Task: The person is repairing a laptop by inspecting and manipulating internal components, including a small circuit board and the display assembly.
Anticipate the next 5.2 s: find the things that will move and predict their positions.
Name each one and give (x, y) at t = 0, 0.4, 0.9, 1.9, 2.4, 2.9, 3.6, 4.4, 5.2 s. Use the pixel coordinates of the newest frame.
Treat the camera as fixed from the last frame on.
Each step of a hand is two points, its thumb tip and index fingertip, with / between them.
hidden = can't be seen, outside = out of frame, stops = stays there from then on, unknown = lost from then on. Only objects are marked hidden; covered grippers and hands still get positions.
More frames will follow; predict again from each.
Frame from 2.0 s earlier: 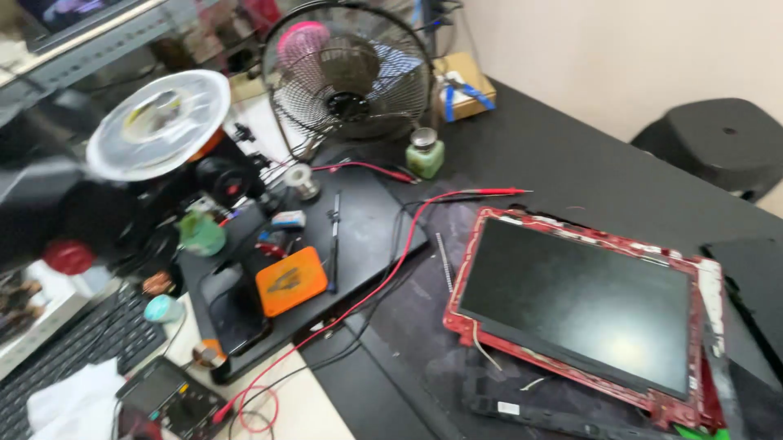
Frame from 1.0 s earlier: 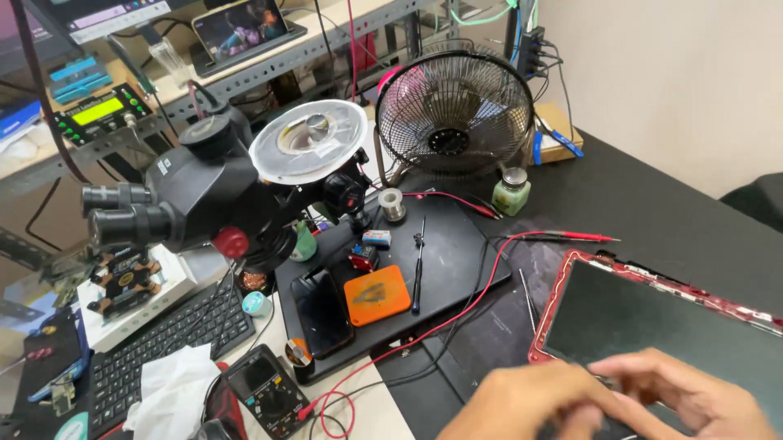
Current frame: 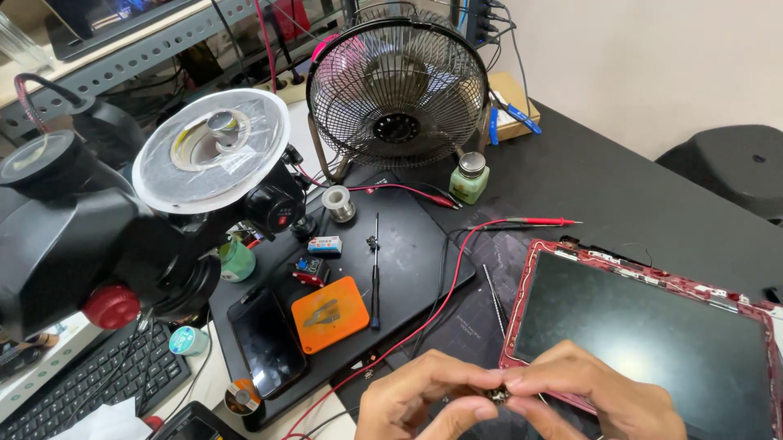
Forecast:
small black and metal laptop component: (498, 394) (497, 391) (495, 383) (494, 392) (498, 398) (504, 405) (506, 414) (503, 424) (508, 427)
left hand: (482, 403)/(484, 375) (487, 404)/(492, 373) (486, 402)/(494, 368) (487, 403)/(478, 371) (484, 404)/(484, 398) (496, 406)/(481, 387) (498, 411)/(485, 399) (487, 427)/(501, 412) (487, 420)/(500, 433)
right hand: (515, 397)/(518, 372) (519, 398)/(522, 377) (520, 389)/(520, 370) (522, 403)/(516, 378) (519, 421)/(510, 385) (528, 418)/(529, 381) (529, 424)/(531, 393) (541, 426)/(545, 399) (524, 434)/(523, 401)

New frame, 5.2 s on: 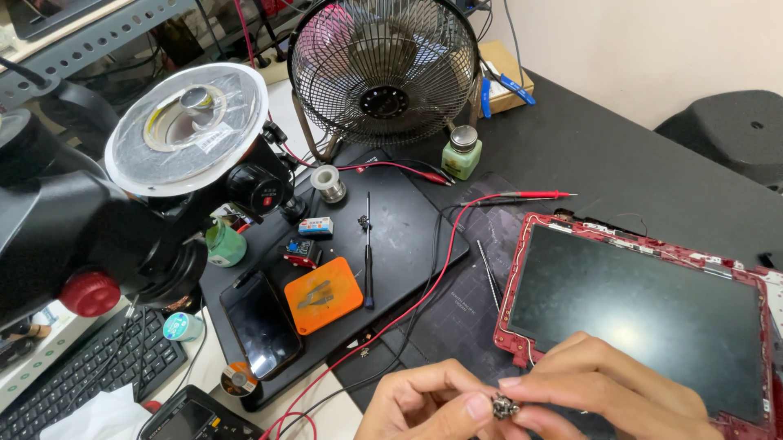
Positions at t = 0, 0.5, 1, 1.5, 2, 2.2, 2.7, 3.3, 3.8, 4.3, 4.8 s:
small black and metal laptop component: (503, 406) (507, 414) (500, 405) (503, 406) (506, 396) (491, 374) (367, 314) (349, 311) (408, 377) (430, 403) (430, 416)
left hand: (481, 400)/(495, 412) (488, 413)/(491, 414) (487, 415)/(483, 400) (487, 412)/(484, 403) (492, 402)/(489, 391) (481, 384)/(483, 378) (355, 321)/(363, 314) (341, 324)/(348, 303) (397, 387)/(390, 356) (420, 410)/(398, 399) outside/(411, 421)
right hand: (519, 413)/(517, 380) (525, 411)/(516, 385) (519, 413)/(521, 385) (513, 419)/(528, 398) (517, 408)/(530, 393) (509, 403)/(516, 384) (413, 296)/(416, 286) (412, 283)/(410, 274) (441, 386)/(427, 356) (460, 401)/(449, 381) (461, 421)/(447, 397)

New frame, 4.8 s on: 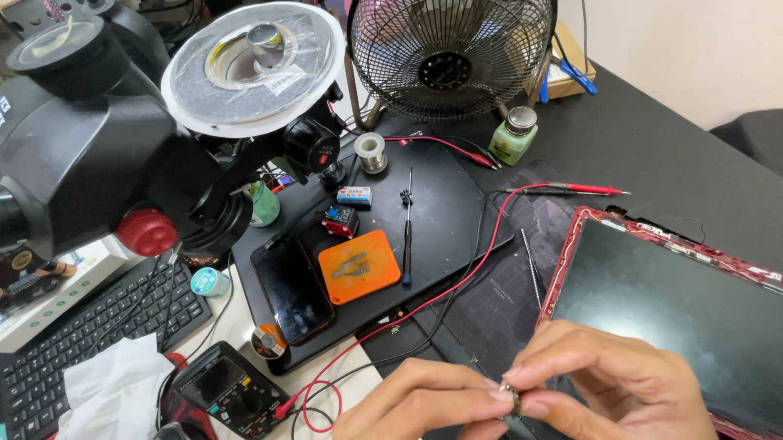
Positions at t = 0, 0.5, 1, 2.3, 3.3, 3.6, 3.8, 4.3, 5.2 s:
small black and metal laptop component: (508, 395) (497, 379) (489, 368) (482, 364) (483, 348) (467, 325) (465, 321) (471, 327) (472, 325)
left hand: (508, 421)/(506, 396) (503, 393)/(486, 387) (480, 380)/(482, 348) (480, 378)/(478, 346) (475, 358)/(478, 332) (464, 335)/(465, 310) (462, 333)/(463, 308) (468, 341)/(468, 316) (470, 337)/(468, 316)
right hand: (532, 405)/(521, 378) (520, 404)/(507, 367) (509, 381)/(510, 349) (500, 367)/(511, 356) (503, 356)/(511, 340) (482, 340)/(490, 321) (475, 335)/(486, 317) (479, 340)/(489, 324) (481, 343)/(494, 332)

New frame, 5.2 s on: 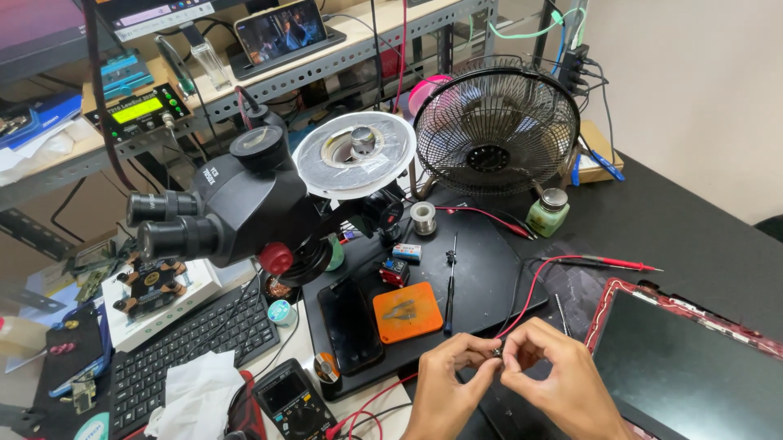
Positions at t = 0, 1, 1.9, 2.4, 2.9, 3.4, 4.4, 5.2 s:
small black and metal laptop component: (498, 352) (505, 355) (510, 362) (506, 361) (500, 354) (493, 347) (496, 310) hidden
left hand: (496, 362)/(494, 344) (500, 363)/(502, 348) (503, 364)/(508, 356) (499, 361)/(505, 353) (497, 357)/(500, 352) (485, 345)/(488, 342) (420, 295)/(427, 301) (407, 286)/(417, 292)
right hand: (506, 368)/(517, 360) (514, 363)/(515, 365) (511, 362)/(508, 365) (513, 363)/(510, 369) (511, 357)/(506, 365) (497, 357)/(489, 335) (483, 321)/(479, 295) (454, 260)/(457, 245)

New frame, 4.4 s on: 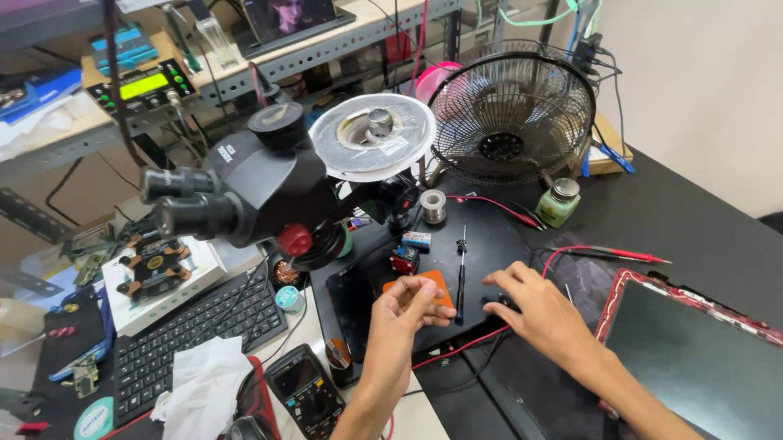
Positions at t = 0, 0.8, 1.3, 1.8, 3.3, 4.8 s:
black precision screwdriver with blue cap: (461, 280) (461, 280) (461, 280) (461, 280) (539, 302) (592, 374)
small black plastic fragment: (461, 246) (461, 240) (461, 240) (450, 255) (440, 264) (440, 264)
left hand: (429, 283)/(435, 289) (416, 273)/(426, 279) (409, 270)/(417, 274) (406, 268)/(415, 274) (421, 284)/(429, 281) (465, 318)/(473, 321)
right hand: (489, 310)/(485, 285) (459, 250)/(462, 235) (459, 245)/(462, 235) (452, 249)/(449, 237) (541, 312)/(533, 290) (585, 385)/(565, 361)

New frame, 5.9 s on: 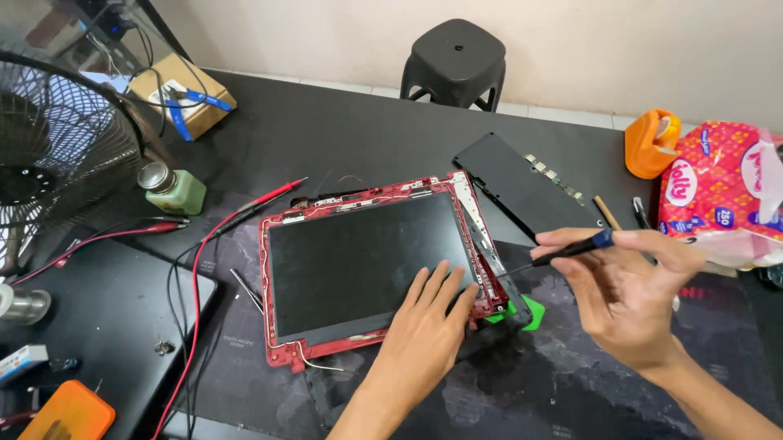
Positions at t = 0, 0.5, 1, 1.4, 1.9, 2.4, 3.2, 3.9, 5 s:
red-framed laptop display assembly: (371, 269) (371, 269) (371, 269) (371, 269) (371, 269) (371, 269) (417, 262) (380, 275) (273, 248)
black precision screwdriver with blue cap: (553, 255) (536, 249) (520, 250) (526, 248) (523, 251) (533, 258) (538, 241) (531, 243) (497, 258)
left hand: (463, 323)/(467, 287) (458, 326)/(471, 284) (456, 326)/(471, 284) (456, 327)/(472, 284) (455, 326)/(470, 285) (459, 323)/(469, 293) (298, 311)/(282, 293) (275, 303)/(267, 289) (120, 328)/(116, 311)
right hand: (567, 262)/(610, 231) (548, 256)/(592, 227) (532, 255)/(572, 224) (538, 249)/(585, 221) (535, 252)/(581, 219) (555, 248)/(598, 225) (521, 253)/(521, 230) (509, 264)/(513, 239) (477, 275)/(494, 251)

